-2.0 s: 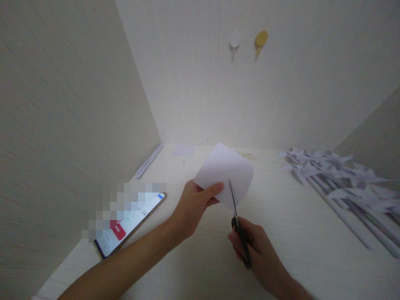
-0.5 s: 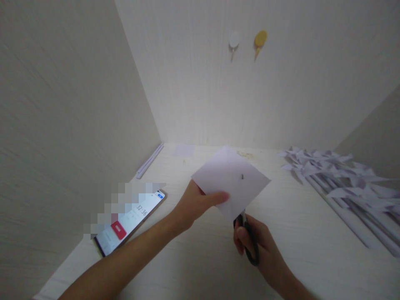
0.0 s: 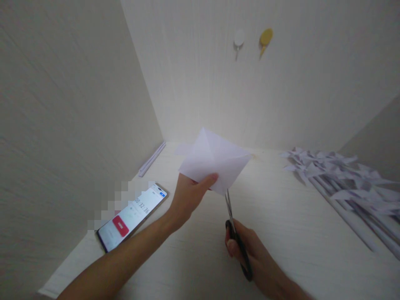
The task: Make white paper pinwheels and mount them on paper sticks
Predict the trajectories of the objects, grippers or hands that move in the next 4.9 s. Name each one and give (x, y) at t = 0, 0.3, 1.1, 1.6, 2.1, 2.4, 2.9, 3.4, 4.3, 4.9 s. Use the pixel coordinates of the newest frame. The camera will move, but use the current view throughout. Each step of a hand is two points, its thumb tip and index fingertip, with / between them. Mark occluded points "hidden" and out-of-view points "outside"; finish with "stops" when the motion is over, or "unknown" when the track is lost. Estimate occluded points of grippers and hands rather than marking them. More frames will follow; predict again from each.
white square paper sheet: (216, 161) (219, 166) (219, 166) (220, 166) (219, 166) (218, 166) (219, 167) (230, 176) stops
left hand: (218, 173)/(215, 165) (223, 178)/(220, 169) (224, 178)/(221, 169) (223, 178)/(219, 167) (223, 178)/(222, 173) (223, 178)/(221, 169) (224, 179)/(222, 173) (232, 190)/(230, 183) stops
right hand: (224, 238)/(230, 247) (225, 238)/(230, 247) (225, 237)/(231, 247) (223, 238)/(232, 248) (222, 237)/(233, 248) (222, 236)/(235, 248) (222, 237)/(236, 249) (228, 235)/(236, 246) (228, 235)/(239, 247) (227, 234)/(239, 247)

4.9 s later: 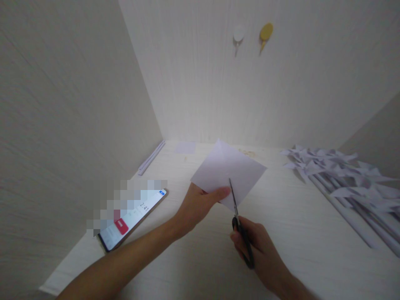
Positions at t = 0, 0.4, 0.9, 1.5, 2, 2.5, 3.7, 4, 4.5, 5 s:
white square paper sheet: (227, 172) (227, 171) (227, 173) (233, 171) (224, 160) (225, 162) (226, 164) stops
black-handled scissors: (238, 221) (237, 221) (236, 220) (246, 222) (237, 224) (236, 224) (236, 223) stops
left hand: (230, 187)/(228, 180) (230, 187)/(228, 179) (216, 172)/(214, 173) (228, 190)/(228, 179) (226, 179)/(224, 172) (227, 181)/(225, 174) stops
right hand: (226, 232)/(238, 244) (225, 231)/(239, 244) (223, 231)/(238, 243) (246, 231)/(238, 242) (229, 238)/(230, 245) (227, 236)/(232, 244) (226, 235)/(231, 243) (226, 236)/(231, 243) (226, 235)/(233, 244) (224, 237)/(234, 246)

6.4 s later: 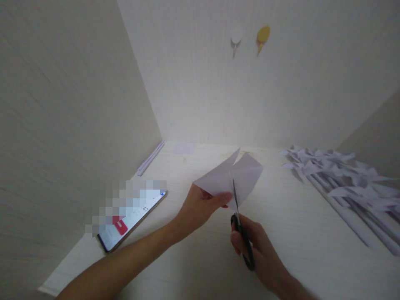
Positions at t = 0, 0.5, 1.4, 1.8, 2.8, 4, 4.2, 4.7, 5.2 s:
white square paper sheet: (232, 177) (232, 177) (231, 176) (231, 172) (218, 161) stops
black-handled scissors: (239, 220) (239, 220) (239, 218) (241, 215) (231, 223) stops
left hand: (233, 194)/(229, 193) (234, 194)/(230, 193) (229, 187)/(225, 184) (219, 181)/(219, 180) (221, 178)/(221, 179) stops
right hand: (226, 232)/(235, 241) (226, 232)/(237, 243) (226, 230)/(238, 242) (232, 225)/(239, 240) (220, 234)/(227, 241) (220, 233)/(229, 242) (220, 233)/(229, 243) (220, 234)/(231, 245) (220, 233)/(234, 246)

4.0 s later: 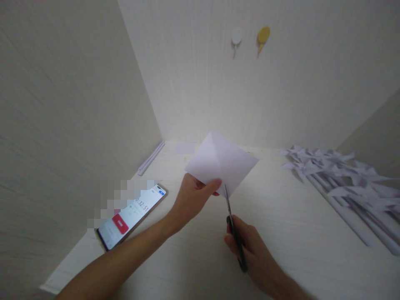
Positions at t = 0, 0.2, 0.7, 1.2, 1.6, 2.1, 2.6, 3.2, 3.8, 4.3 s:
white square paper sheet: (220, 163) (221, 163) (221, 162) (220, 162) (221, 161) (231, 175) (231, 173) (231, 174) (230, 173) (205, 156)
left hand: (224, 179)/(222, 180) (223, 180)/(222, 180) (223, 180)/(222, 179) (222, 179)/(222, 178) (224, 180)/(222, 178) (232, 192)/(231, 189) (231, 192)/(230, 191) (231, 192)/(229, 190) (231, 193)/(229, 189) (212, 170)/(214, 170)

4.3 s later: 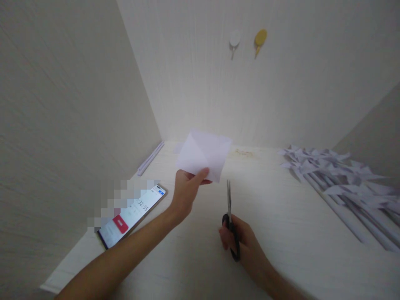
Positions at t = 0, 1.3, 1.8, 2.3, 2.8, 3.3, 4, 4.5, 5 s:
white square paper sheet: (204, 155) (205, 186) (207, 187) (206, 188) (206, 190) (207, 190) (187, 178) stops
black-handled scissors: (230, 217) (244, 200) (246, 201) (246, 200) (246, 199) (246, 200) (227, 209) (220, 219) (219, 219)
left hand: (211, 169)/(212, 170) (217, 198)/(213, 204) (218, 202)/(215, 206) (219, 202)/(216, 208) (219, 203)/(217, 207) (219, 203)/(218, 209) (202, 185)/(204, 187) stops
right hand: (218, 226)/(225, 236) (221, 208)/(231, 207) (222, 207)/(232, 208) (222, 204)/(232, 207) (223, 204)/(231, 206) (223, 203)/(231, 205) (221, 213)/(225, 231) (212, 226)/(224, 244) (212, 227)/(224, 244)

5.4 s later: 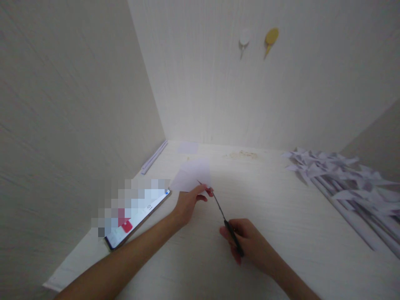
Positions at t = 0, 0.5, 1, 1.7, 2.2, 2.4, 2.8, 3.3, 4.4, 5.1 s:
white square paper sheet: (193, 177) (193, 177) (203, 182) (226, 192) (218, 187) (220, 190) (217, 189) (217, 189) (216, 191) (193, 173)
black-handled scissors: (226, 221) (225, 221) (247, 206) (276, 201) (250, 204) (249, 204) (248, 209) (249, 210) (249, 205) (230, 212)
left hand: (207, 185)/(210, 189) (207, 185)/(209, 188) (217, 196)/(215, 198) (222, 202)/(222, 199) (224, 203)/(222, 201) (226, 206)/(223, 203) (223, 201)/(218, 206) (224, 201)/(219, 209) (225, 207)/(225, 204) (204, 180)/(205, 180)
right hand: (218, 229)/(230, 246) (219, 228)/(231, 246) (224, 214)/(232, 216) (247, 197)/(254, 202) (227, 210)/(235, 214) (226, 211)/(235, 214) (223, 218)/(233, 214) (222, 217)/(232, 215) (224, 214)/(236, 214) (224, 217)/(227, 238)

